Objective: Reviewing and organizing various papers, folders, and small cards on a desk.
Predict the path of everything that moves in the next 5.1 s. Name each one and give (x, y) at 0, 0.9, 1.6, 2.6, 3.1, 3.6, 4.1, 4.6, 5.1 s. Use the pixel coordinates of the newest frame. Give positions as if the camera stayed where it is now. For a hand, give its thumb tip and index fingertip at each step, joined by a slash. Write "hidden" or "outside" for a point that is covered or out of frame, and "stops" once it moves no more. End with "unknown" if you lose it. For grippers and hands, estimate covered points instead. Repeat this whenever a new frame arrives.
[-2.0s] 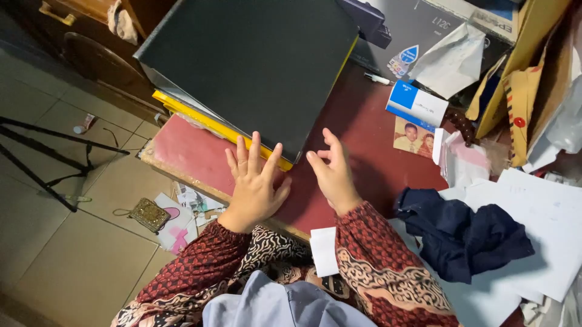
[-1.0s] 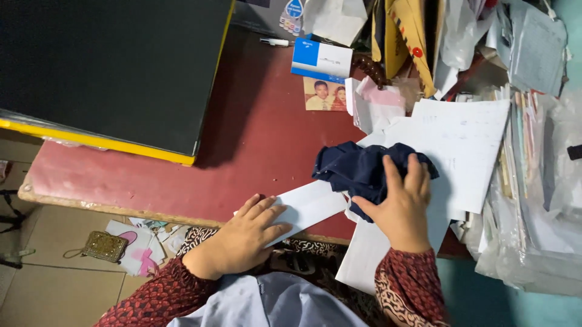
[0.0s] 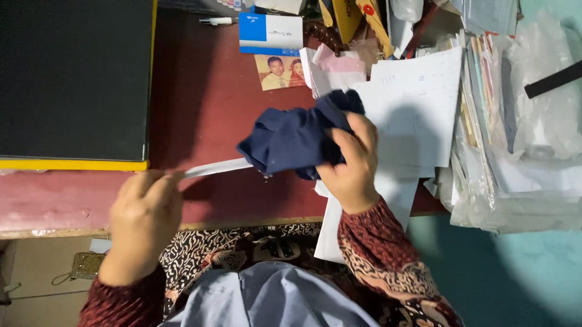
narrow folded white paper: (214, 169) (240, 130) (197, 120) stops
navy blue cloth: (302, 138) (246, 109) stops
folded family card papers with blue handwriting on the back: (411, 111) (407, 114) (384, 104) (345, 130) (347, 130) (359, 114) (412, 122) (373, 134) (444, 131)
folded white letter with two stamps: (338, 227) (338, 227) (338, 227) (343, 217) (334, 217) (329, 202) (313, 166) stops
left hand: (173, 184)/(180, 177) (244, 181)/(249, 160) (273, 171)/(270, 143) (317, 169)/(312, 141) (313, 185)/(314, 142) (307, 178)/(312, 138) (284, 142)/(270, 115) (293, 146)/(276, 115) (287, 141)/(269, 114)
right hand: (318, 140)/(328, 133) (414, 167)/(437, 150) (418, 155)/(439, 136) (379, 176)/(410, 150) (343, 199)/(350, 156) (381, 159)/(379, 165) (449, 151)/(459, 147) (401, 164)/(407, 157) (487, 168)/(506, 167)

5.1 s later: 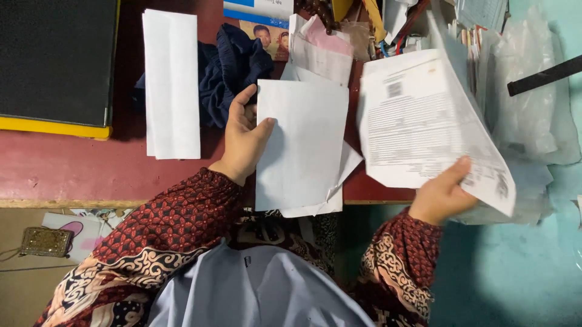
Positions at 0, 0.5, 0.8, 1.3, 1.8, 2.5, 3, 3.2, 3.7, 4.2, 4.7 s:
folded family card papers with blue handwriting on the back: (427, 123) (298, 143) (280, 151) (369, 127) (356, 127) (360, 134) (350, 138) (361, 135) (326, 142) (320, 142) (315, 145)
folded white letter with two stamps: (301, 145) (305, 169) (308, 184) (313, 210) stops
left hand: (272, 119)/(253, 89) (293, 116)/(280, 69) (318, 122)/(303, 79) (311, 131)/(284, 86) (279, 126)/(273, 104) (273, 138)/(269, 99) (294, 134)/(288, 122) (295, 144)/(301, 132) (266, 155)/(266, 141) (251, 150)/(251, 134) (265, 151)/(256, 134)
right hand: (464, 162)/(481, 162) (348, 171)/(364, 175) (313, 204)/(326, 192) (400, 175)/(415, 159) (349, 172)/(359, 161) (385, 169)/(368, 151) (384, 167)/(370, 161) (391, 178)/(371, 168) (381, 173)/(396, 159) (331, 170)/(346, 149) (295, 180)/(312, 156)

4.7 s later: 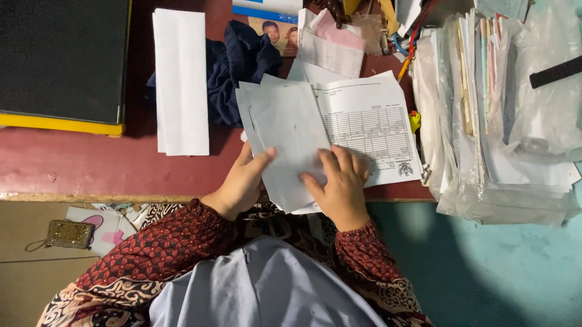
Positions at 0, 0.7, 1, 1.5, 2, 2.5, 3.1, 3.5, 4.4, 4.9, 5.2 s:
folded family card papers with blue handwriting on the back: (323, 141) (331, 137) (334, 138) (296, 150) (236, 125) (198, 139) (184, 128) (139, 132) (240, 119) (243, 116) (226, 116)
folded white letter with two stamps: (321, 207) (321, 207) (321, 207) (321, 207) (321, 207) (321, 207) (321, 207) (321, 207) (310, 142) (321, 134) (314, 94)
creased folded white sheet: (252, 139) (252, 139) (252, 139) (252, 139) (252, 139) (312, 148) (374, 83) (226, 110) (199, 123) (202, 125) (195, 122)
left hand: (272, 146)/(263, 130) (279, 157)/(271, 137) (278, 157)/(268, 132) (289, 155)/(273, 133) (228, 162)/(206, 140) (193, 176)/(170, 153) (197, 166)/(182, 135) (203, 162)/(190, 137) (204, 155)/(179, 133) (208, 163)/(180, 136) (189, 157)/(123, 114)
right hand: (302, 175)/(320, 151) (386, 187)/(415, 178) (384, 179)/(428, 169) (306, 201)/(296, 201) (363, 188)/(365, 179) (343, 169)/(361, 141) (407, 157)/(414, 156) (310, 158)/(312, 150) (318, 154)/(334, 141) (350, 141)/(354, 138) (344, 159)/(341, 165)

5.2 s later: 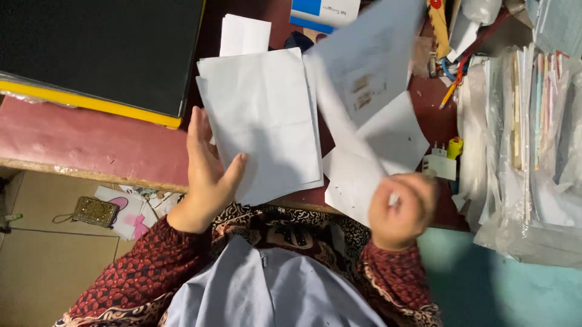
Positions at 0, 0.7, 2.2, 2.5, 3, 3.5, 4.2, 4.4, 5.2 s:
folded family card papers with blue handwriting on the back: (314, 127) (277, 102) stops
folded white letter with two stamps: (364, 109) (288, 146) (294, 153) (297, 159) (307, 174) (290, 184) (295, 189) (286, 183) (263, 143)
creased folded white sheet: (262, 125) (240, 101) stops
left hand: (241, 156)/(192, 109) (226, 144)/(222, 144) (276, 185)/(273, 158) (278, 196)/(273, 159) (257, 182)/(261, 184) (235, 178)/(239, 169) (250, 171)/(241, 163) (245, 157)/(239, 153) (304, 133)/(299, 89)
right hand: (392, 177)/(388, 183) (321, 205)/(320, 212) (298, 196)/(315, 155) (323, 167)/(348, 149) (361, 148)/(371, 160) (364, 165)/(357, 172) (372, 173)/(359, 170) (350, 178)/(349, 169) (310, 174)/(305, 159)

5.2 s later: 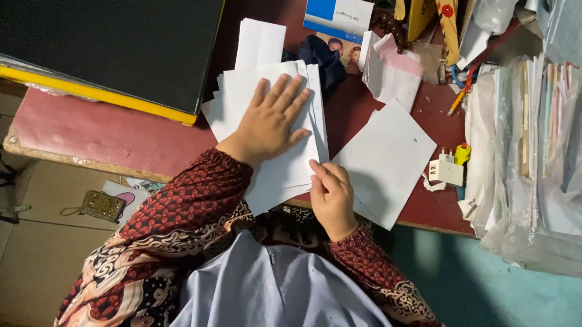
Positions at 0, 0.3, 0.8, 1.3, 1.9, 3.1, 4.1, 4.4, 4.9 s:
folded white letter with two stamps: (273, 141) (280, 122) (290, 120) (283, 116) (286, 115) (314, 125) (294, 126) (290, 123) (280, 130)
left hand: (312, 133)/(309, 90) (239, 132)/(214, 92) (256, 111)/(258, 99) (245, 107)/(256, 107) (250, 108)/(261, 105) (305, 137)/(316, 119) (301, 65)/(310, 41) (254, 57)/(257, 35) (262, 130)/(248, 100)
right hand: (317, 173)/(313, 158) (333, 175)/(335, 158) (331, 177)/(337, 160) (254, 186)/(261, 164) (260, 163)/(255, 153) (364, 168)/(367, 158) (276, 181)/(269, 171) (281, 172)/(266, 170) (271, 185)/(261, 173)

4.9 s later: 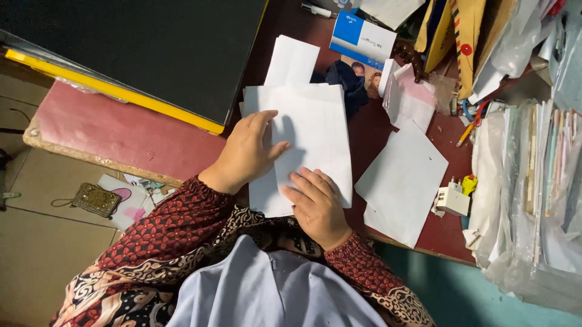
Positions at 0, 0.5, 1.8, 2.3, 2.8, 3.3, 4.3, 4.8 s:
folded white letter with two stamps: (307, 148) (296, 149) (296, 154) (304, 158) (302, 154) (319, 158) stops
folded white letter with a heading and red stamp: (403, 183) (403, 183) (403, 183) (403, 183) (403, 183) (408, 178) (411, 180) (501, 180)
left hand: (286, 145)/(275, 114) (277, 152)/(275, 120) (322, 137)/(338, 115) (321, 146)/(338, 116) (270, 177)/(258, 134) (296, 183)/(298, 143) (331, 213)/(346, 188) (397, 181)/(420, 138)
right hand: (290, 200)/(282, 187) (313, 178)/(312, 160) (308, 186)/(326, 158) (321, 212)/(334, 193) (317, 175)/(336, 144) (382, 225)/(401, 207) (409, 214)/(406, 214) (537, 262)/(534, 264)

